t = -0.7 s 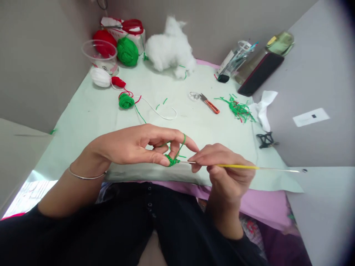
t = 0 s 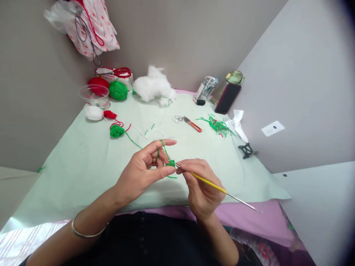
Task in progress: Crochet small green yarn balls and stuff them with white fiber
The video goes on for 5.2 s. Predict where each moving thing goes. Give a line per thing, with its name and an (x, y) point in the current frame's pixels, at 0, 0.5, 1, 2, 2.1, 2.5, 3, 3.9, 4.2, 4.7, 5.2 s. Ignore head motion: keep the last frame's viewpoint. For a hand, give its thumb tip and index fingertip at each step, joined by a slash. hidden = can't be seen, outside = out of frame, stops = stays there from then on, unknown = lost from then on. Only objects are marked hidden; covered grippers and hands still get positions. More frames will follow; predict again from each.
yellow-handled crochet hook: (211, 184) (211, 168) (204, 166) (206, 161) (207, 160) (207, 156) (208, 161) (214, 175) (215, 178) (204, 189) (203, 191)
small green crocheted ball: (171, 164) (165, 171) (171, 170) (176, 164) (175, 164) (165, 166) (177, 167) (166, 170) (167, 170) (168, 163) (168, 162)
left hand: (177, 167)/(176, 143) (168, 174)/(175, 159) (174, 168)/(180, 149) (173, 163)/(179, 148) (172, 162)/(179, 148) (169, 161)/(179, 146) (175, 167)/(181, 150) (171, 170)/(179, 153) (170, 171)/(178, 160) (170, 159)/(170, 142) (170, 160)/(168, 139)
right hand: (185, 171)/(179, 168) (193, 167)/(187, 167) (184, 163)/(177, 161) (187, 156)/(181, 154) (188, 156)/(183, 154) (194, 154)/(187, 155) (190, 158)/(184, 157) (187, 172)/(176, 170) (183, 173)/(174, 173) (178, 171)/(172, 167) (178, 170)/(171, 168)

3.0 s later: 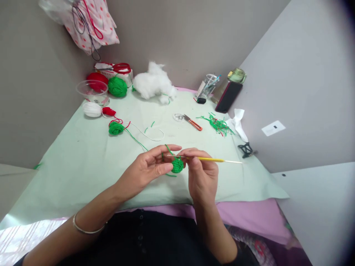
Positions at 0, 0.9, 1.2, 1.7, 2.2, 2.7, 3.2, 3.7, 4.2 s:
yellow-handled crochet hook: (210, 160) (217, 174) (217, 177) (205, 188) (204, 190) (194, 204) (211, 164) (217, 163) (206, 172)
small green crocheted ball: (177, 166) (166, 168) (166, 168) (169, 162) (168, 161) (174, 163) (172, 170) (167, 159) (173, 166)
left hand: (175, 166)/(181, 149) (171, 169)/(179, 151) (170, 170)/(179, 158) (171, 157)/(171, 140) (171, 159)/(169, 137) (177, 162)/(179, 145) (172, 165)/(180, 148) (171, 156)/(176, 149) (177, 162)/(164, 160)
right hand: (190, 156)/(184, 156) (188, 170)/(177, 169) (184, 172)/(174, 172) (179, 170)/(172, 166) (179, 169)/(171, 167) (175, 171)/(167, 166) (191, 162)/(183, 163) (196, 159)/(187, 157) (184, 157)/(177, 154)

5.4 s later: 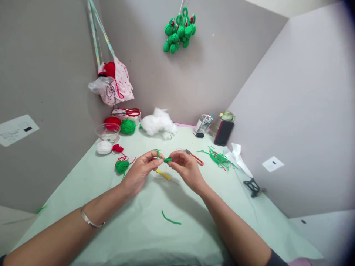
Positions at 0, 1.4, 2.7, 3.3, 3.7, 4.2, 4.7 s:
wad of white fiber stuffing: (167, 136) (167, 136) (163, 145) (163, 146) (162, 147) (170, 155) (168, 156)
short green yarn scrap: hidden hidden (166, 139) (169, 140) (192, 134) hidden hidden
left hand: (164, 160)/(163, 160) (158, 159)/(157, 159) (168, 139)/(167, 134) (169, 143)/(168, 137) (167, 150)/(167, 137) (174, 161)/(175, 136) (172, 161)/(172, 135)
right hand: (167, 163)/(169, 160) (168, 141)/(165, 135) (166, 138)/(167, 140) (170, 139)/(171, 142) (195, 132)/(196, 136) (184, 144)/(181, 146) (174, 141)/(172, 144)

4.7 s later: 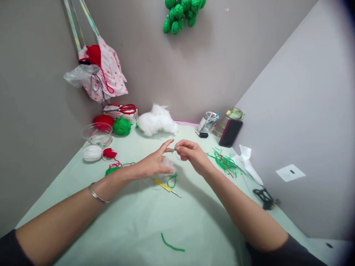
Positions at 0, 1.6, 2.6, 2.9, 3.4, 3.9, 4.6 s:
wad of white fiber stuffing: (168, 165) (170, 140) (141, 154) (149, 153) (158, 167) (146, 180) (154, 179)
small tuft of white fiber: hidden (189, 132) (191, 121) (173, 137) stops
right hand: (175, 147)/(173, 149) (185, 142)/(186, 140) (187, 123)/(189, 121) (159, 161)/(158, 149) (171, 165)/(166, 158) (172, 168)/(171, 169) (170, 177)/(173, 183)

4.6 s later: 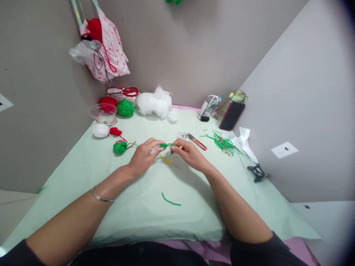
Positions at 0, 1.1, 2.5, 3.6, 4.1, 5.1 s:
wad of white fiber stuffing: (156, 151) (154, 149) (158, 148) (164, 152) (160, 153) (162, 155)
left hand: (164, 148)/(166, 146) (164, 146)/(162, 147) (167, 152)/(162, 154) (162, 150)/(163, 144) (160, 151)/(161, 146) (161, 150)/(157, 146)
right hand: (170, 148)/(173, 154) (166, 149)/(165, 152) (170, 145)/(170, 149) (167, 148)/(163, 149) (168, 149)/(164, 152) (166, 152)/(165, 155)

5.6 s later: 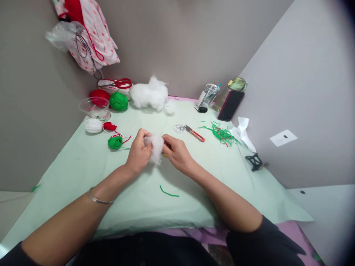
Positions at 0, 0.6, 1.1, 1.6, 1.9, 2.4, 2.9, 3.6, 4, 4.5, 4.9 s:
wad of white fiber stuffing: (156, 149) (159, 148) (161, 154) (158, 156) (162, 154) (158, 156) (162, 153) (157, 157) (159, 156) (158, 158) (158, 154)
left hand: (154, 143)/(150, 138) (156, 145)/(155, 139) (164, 141)/(158, 138) (160, 141)/(153, 138) (161, 142)/(155, 136) (155, 143)/(161, 141) (163, 139)/(162, 138) (160, 141)/(154, 140) (164, 142)/(159, 139) (159, 143)/(153, 141) (157, 135)/(157, 137)
right hand: (161, 145)/(163, 149) (163, 144)/(166, 146) (164, 143)/(170, 146) (161, 148)/(163, 148) (162, 141)/(167, 145) (158, 142)/(164, 147) (165, 141)/(170, 144) (163, 148)/(167, 148) (165, 142)/(170, 145) (161, 145)/(165, 149) (165, 143)/(170, 147)

